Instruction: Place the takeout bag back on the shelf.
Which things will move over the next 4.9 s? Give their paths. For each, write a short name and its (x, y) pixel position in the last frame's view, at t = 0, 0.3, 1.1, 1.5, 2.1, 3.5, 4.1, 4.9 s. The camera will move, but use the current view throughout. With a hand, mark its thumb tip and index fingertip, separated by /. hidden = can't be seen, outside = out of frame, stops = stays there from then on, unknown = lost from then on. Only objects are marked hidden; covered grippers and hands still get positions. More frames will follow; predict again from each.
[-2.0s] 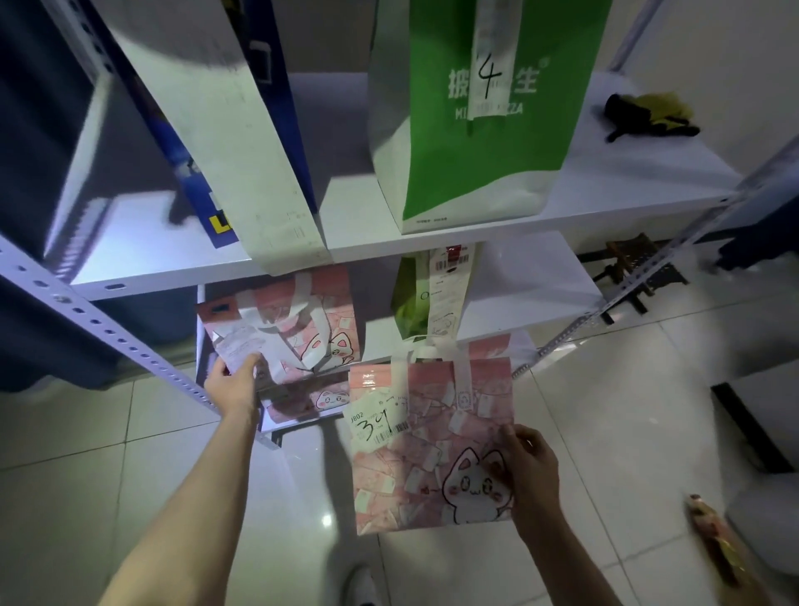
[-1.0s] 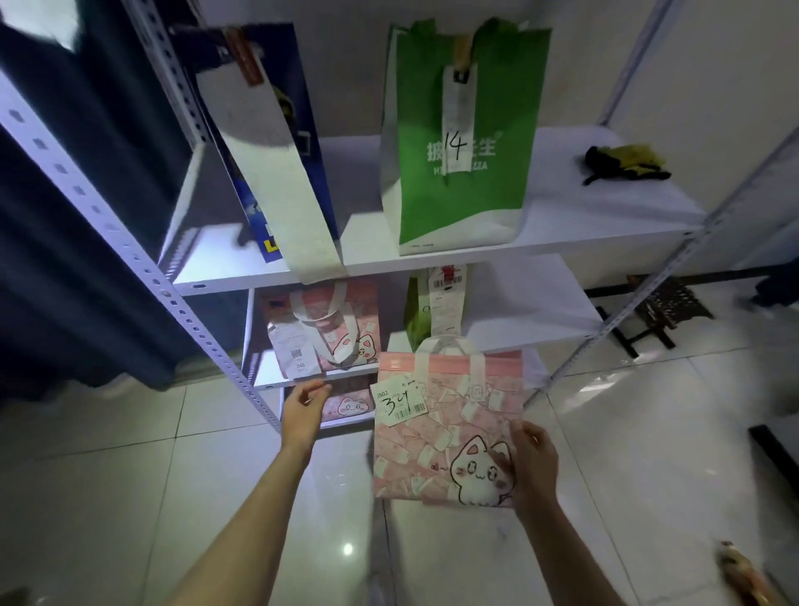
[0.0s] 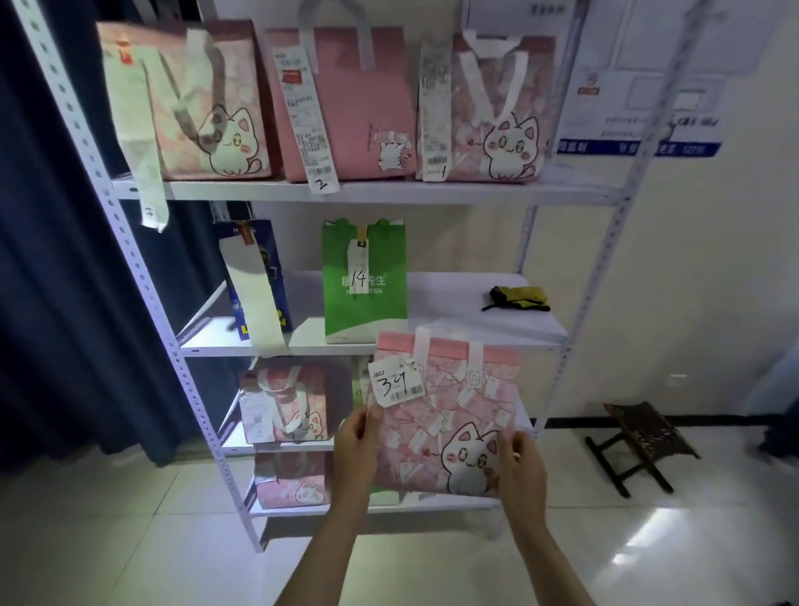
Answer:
pink cat bag with tag 39: (444, 415) (477, 356) (473, 297) (470, 290) (470, 286) stops
left hand: (379, 407)/(387, 418) (415, 353)/(423, 362) (426, 305)/(431, 306) (432, 300)/(432, 297) (430, 299)/(430, 295) (360, 415)/(361, 415) (271, 386)/(274, 380) (238, 311)/(237, 305)
right hand: (505, 430)/(496, 448) (538, 375)/(527, 388) (519, 308)/(513, 320) (508, 309)/(504, 316) (506, 315)/(504, 312) (412, 419)/(409, 425) (323, 384)/(317, 387) (266, 319)/(286, 293)

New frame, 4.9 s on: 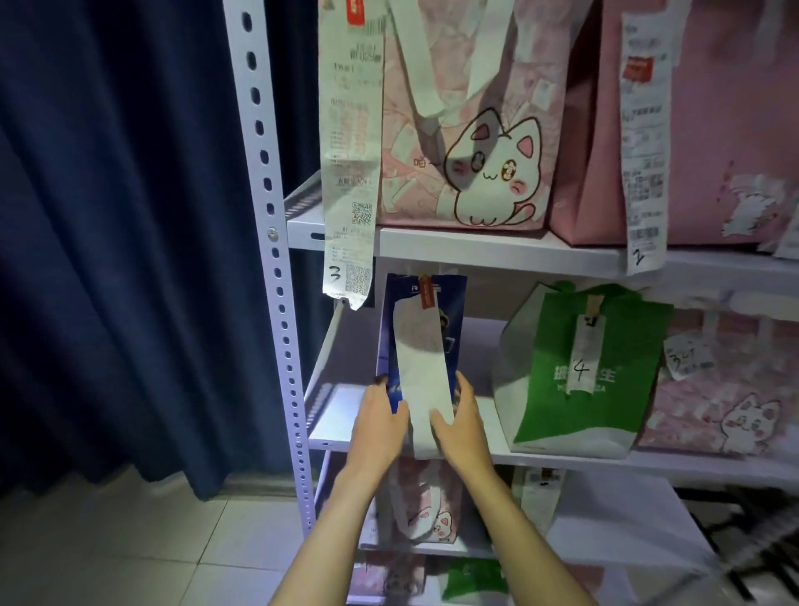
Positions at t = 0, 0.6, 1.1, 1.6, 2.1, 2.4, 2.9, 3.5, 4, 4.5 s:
blue paper bag with long receipt: (423, 347) (419, 353) (415, 364) stops
left hand: (400, 400)/(394, 387) (393, 399)/(373, 373) (462, 422)/(465, 402) (551, 438)/(549, 420) (530, 438)/(524, 421) (545, 482)/(540, 478) (503, 554)/(498, 539) (654, 400)/(649, 396) outside outside
right hand: (434, 411)/(457, 372) (435, 417)/(451, 385) (569, 434)/(572, 409) (621, 452)/(616, 430) (626, 452)/(617, 431) (644, 480)/(633, 468) (614, 543)/(602, 531) (776, 411)/(756, 415) outside outside

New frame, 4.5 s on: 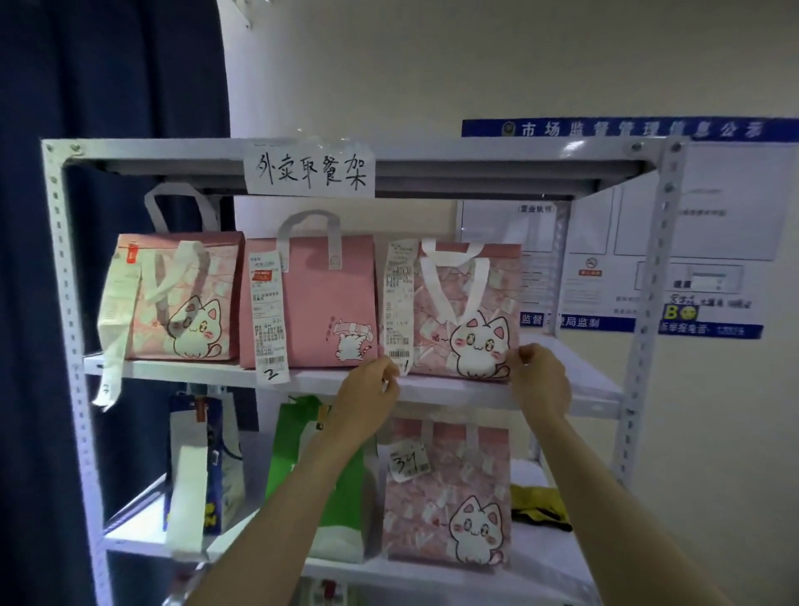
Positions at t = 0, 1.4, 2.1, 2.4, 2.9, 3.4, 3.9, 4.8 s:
pink cat bag with receipt 1: (457, 310) (72, 511) outside outside outside outside outside (51, 314)
pink cat bag with receipt 3: (175, 297) (175, 297) (175, 297) (180, 296) (186, 297) (129, 301) (114, 399) (320, 414)
left hand: (394, 381)/(401, 377) outside outside outside outside outside outside outside
right hand: (515, 351)/(513, 361) (228, 578)/(220, 590) (151, 427)/(154, 418) (189, 358)/(207, 337) (210, 326)/(213, 328) (161, 335)/(162, 341) (154, 453)/(166, 462) (394, 470)/(396, 474)

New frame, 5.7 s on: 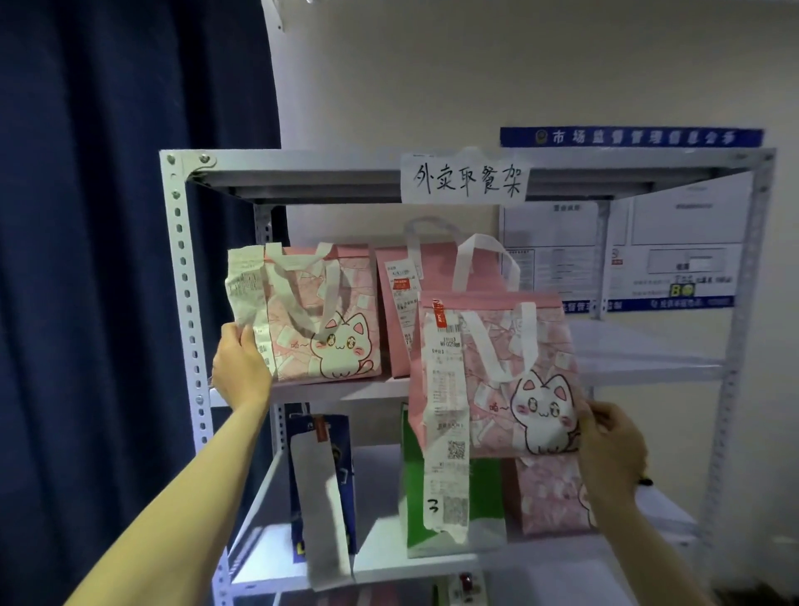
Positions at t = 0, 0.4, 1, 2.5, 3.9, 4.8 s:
pink cat bag with receipt 1: (307, 314) (312, 313) (311, 315) (328, 313) stops
pink cat bag with receipt 3: (497, 375) (491, 381) (513, 394) (710, 321) (618, 301) (619, 305)
left hand: (242, 329)/(247, 335) (250, 327)/(243, 332) (402, 385)/(398, 346) (623, 342)/(612, 317) (555, 343)/(552, 325) outside
right hand: (585, 401)/(577, 406) (580, 411)/(575, 414) (607, 430)/(601, 436) (758, 363)/(743, 366) (673, 350)/(669, 343) outside

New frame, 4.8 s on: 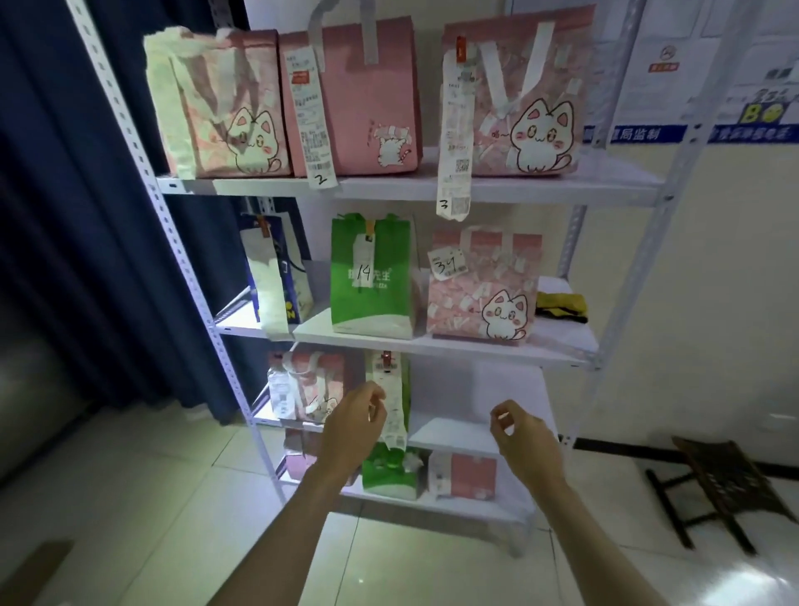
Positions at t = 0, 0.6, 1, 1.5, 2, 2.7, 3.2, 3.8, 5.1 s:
plain pink bag with receipt 366: (463, 476) (463, 476) (463, 476) (461, 474) (464, 480) (463, 521) (461, 482) (470, 425) (465, 415)
left hand: (382, 405)/(383, 403) (396, 475)/(396, 475) (422, 500)/(424, 500) (431, 491)/(433, 482) (436, 489)/(436, 481) (426, 512)/(427, 502) (422, 485)/(421, 474) (432, 421)/(435, 412) (408, 443)/(388, 429)
right hand: (496, 420)/(495, 420) (482, 494)/(481, 494) (496, 513)/(492, 508) (486, 501)/(489, 493) (493, 498)/(488, 496) (503, 523)/(500, 517) (511, 492)/(504, 485) (510, 440)/(499, 437) (451, 471)/(443, 470)

